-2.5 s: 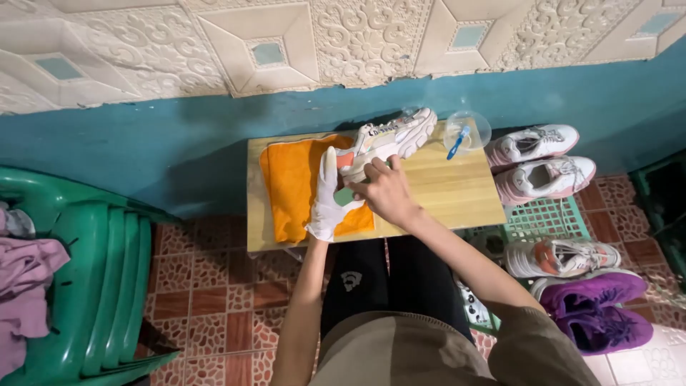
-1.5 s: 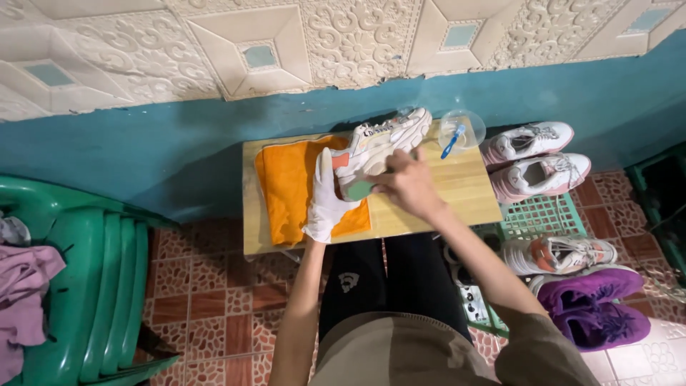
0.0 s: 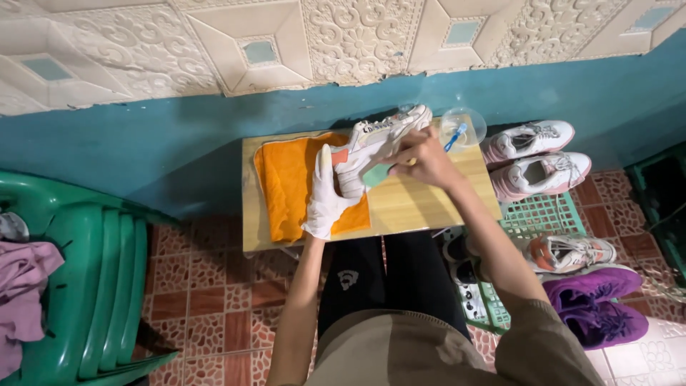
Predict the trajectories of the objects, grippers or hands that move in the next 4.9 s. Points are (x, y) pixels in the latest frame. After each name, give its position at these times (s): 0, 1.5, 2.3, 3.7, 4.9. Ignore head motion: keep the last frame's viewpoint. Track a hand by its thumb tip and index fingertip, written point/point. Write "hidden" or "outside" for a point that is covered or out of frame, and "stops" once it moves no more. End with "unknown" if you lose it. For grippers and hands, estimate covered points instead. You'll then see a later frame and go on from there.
green scrub brush: (378, 173) (370, 153) (378, 146) (377, 150) (363, 173)
right hand: (387, 176)/(385, 164) (377, 160)/(382, 148) (386, 151)/(387, 138) (385, 156)/(387, 145) (371, 181)/(380, 174)

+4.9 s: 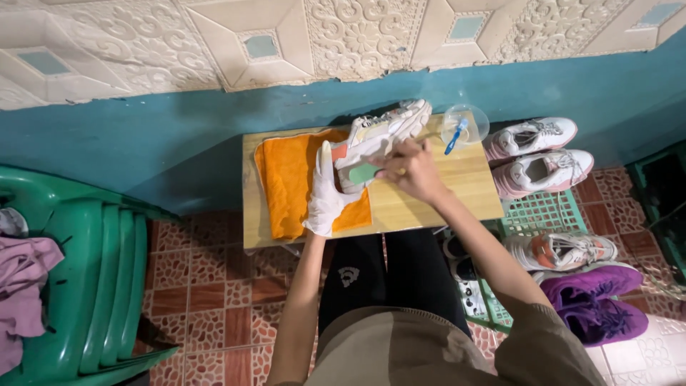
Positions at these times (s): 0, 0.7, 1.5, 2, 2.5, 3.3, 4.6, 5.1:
green scrub brush: (366, 172) (482, 126) (469, 123) (469, 119) (473, 113) (382, 161) (377, 149) (379, 158)
left hand: (363, 196)/(325, 139) (370, 183)/(325, 158) (374, 187)/(348, 144) (364, 183)/(339, 138) (371, 180)/(332, 135) (366, 177)/(330, 129) (366, 179)/(329, 129) (366, 181)/(322, 126)
right hand: (373, 179)/(382, 172) (498, 136)/(494, 126) (479, 129)/(476, 125) (478, 127)/(477, 124) (482, 127)/(483, 120) (393, 181)/(388, 170) (385, 170)/(382, 159) (387, 181)/(384, 169)

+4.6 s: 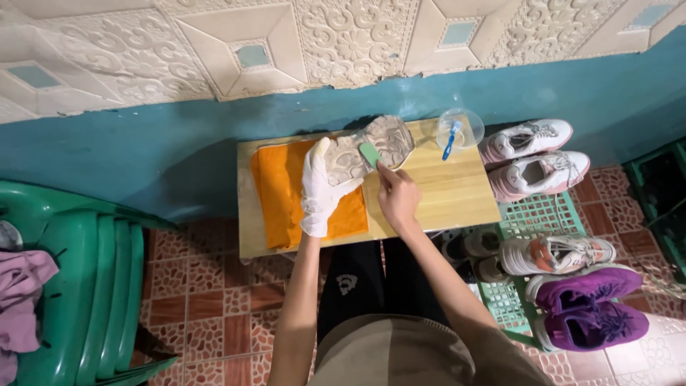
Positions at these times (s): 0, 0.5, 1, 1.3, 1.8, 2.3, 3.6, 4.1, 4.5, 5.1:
left hand: (361, 186)/(322, 136) (360, 188)/(315, 134) (361, 188)/(318, 136) (362, 185)/(319, 136) (362, 183)/(322, 136) (361, 181)/(320, 134) (361, 176)/(319, 134) (363, 187)/(322, 142) (360, 181)/(318, 137) (359, 168)/(317, 126)
right hand: (380, 176)/(376, 165) (382, 187)/(379, 175) (380, 190)/(378, 178) (368, 164)/(366, 153) (374, 169)/(370, 158) (373, 170)/(371, 159) (371, 168)/(367, 157) (372, 167)/(369, 155) (382, 184)/(376, 170) (386, 183)/(383, 172)

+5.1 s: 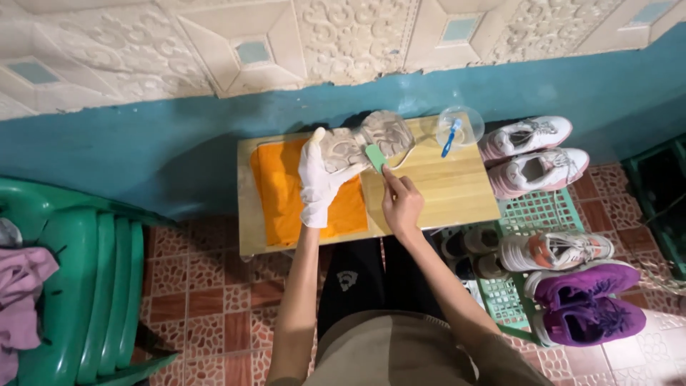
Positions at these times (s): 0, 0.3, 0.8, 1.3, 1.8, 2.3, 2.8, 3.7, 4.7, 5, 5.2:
white sneaker with orange heel patch: (363, 145) (356, 155) (353, 152) (353, 154) (352, 158) (349, 155) stops
green scrub brush: (376, 159) (373, 148) (434, 118) (472, 127) (471, 126) (392, 139) (343, 162) (328, 172) (321, 179) (309, 160) (317, 176)
left hand: (360, 166)/(317, 124) (346, 146)/(312, 135) (315, 162)/(296, 149) (356, 186)/(293, 150) (346, 189)/(302, 153) (344, 188)/(293, 154) (344, 182)/(291, 152) (346, 185)/(299, 155) stops
right hand: (387, 180)/(383, 169) (381, 174)/(379, 160) (441, 140)/(440, 134) (483, 135)/(479, 133) (485, 135)/(479, 132) (405, 154)/(401, 150) (365, 168)/(359, 170) (337, 176)/(341, 170) (329, 176)/(331, 179) (319, 158)/(323, 162) (324, 176)/(329, 176)

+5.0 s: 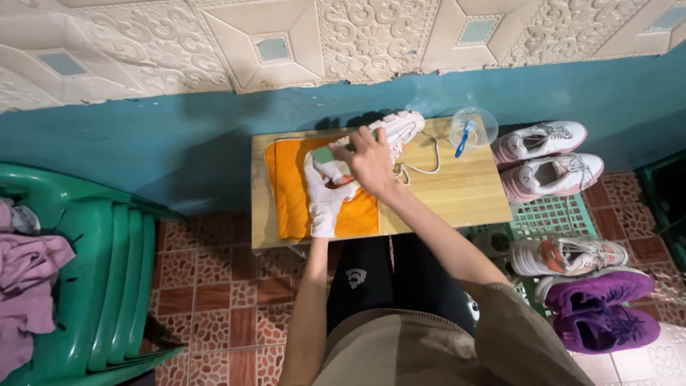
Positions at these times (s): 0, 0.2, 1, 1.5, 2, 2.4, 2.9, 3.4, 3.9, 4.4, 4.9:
green scrub brush: (326, 155) (333, 171) (329, 159) (341, 157) (349, 160) (350, 167) (351, 168) (348, 167) (344, 161) (343, 149) (346, 142)
right hand: (336, 153)/(339, 158) (340, 172)/(345, 172) (335, 163)/(341, 162) (351, 157)/(353, 159) (359, 159)/(363, 163) (361, 170)/(362, 167) (362, 174)/(366, 168) (359, 173)/(364, 170) (356, 169)/(356, 161) (353, 160)/(354, 150) (355, 153)/(358, 146)

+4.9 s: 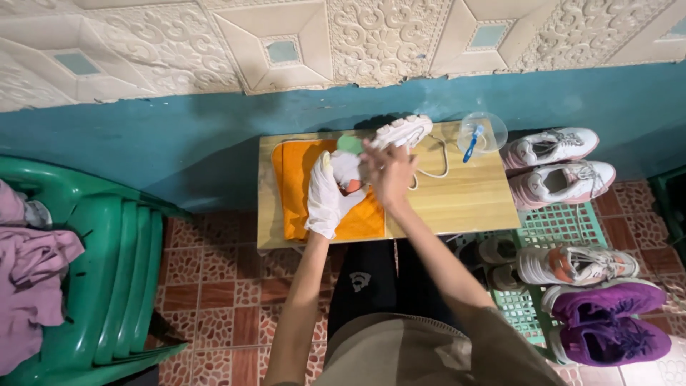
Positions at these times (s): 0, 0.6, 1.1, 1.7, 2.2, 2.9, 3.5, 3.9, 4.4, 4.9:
green scrub brush: (353, 145) (341, 152) (340, 150) (360, 140) (351, 154) (385, 159) (389, 151) (378, 160) (377, 158) (358, 170)
right hand: (362, 156)/(365, 149) (348, 162)/(353, 153) (349, 159)/(352, 150) (369, 152)/(371, 143) (360, 163)/(364, 153) (395, 168)/(400, 161) (399, 162)/(403, 154) (384, 170)/(389, 163) (384, 169)/(388, 162) (367, 181)/(371, 174)

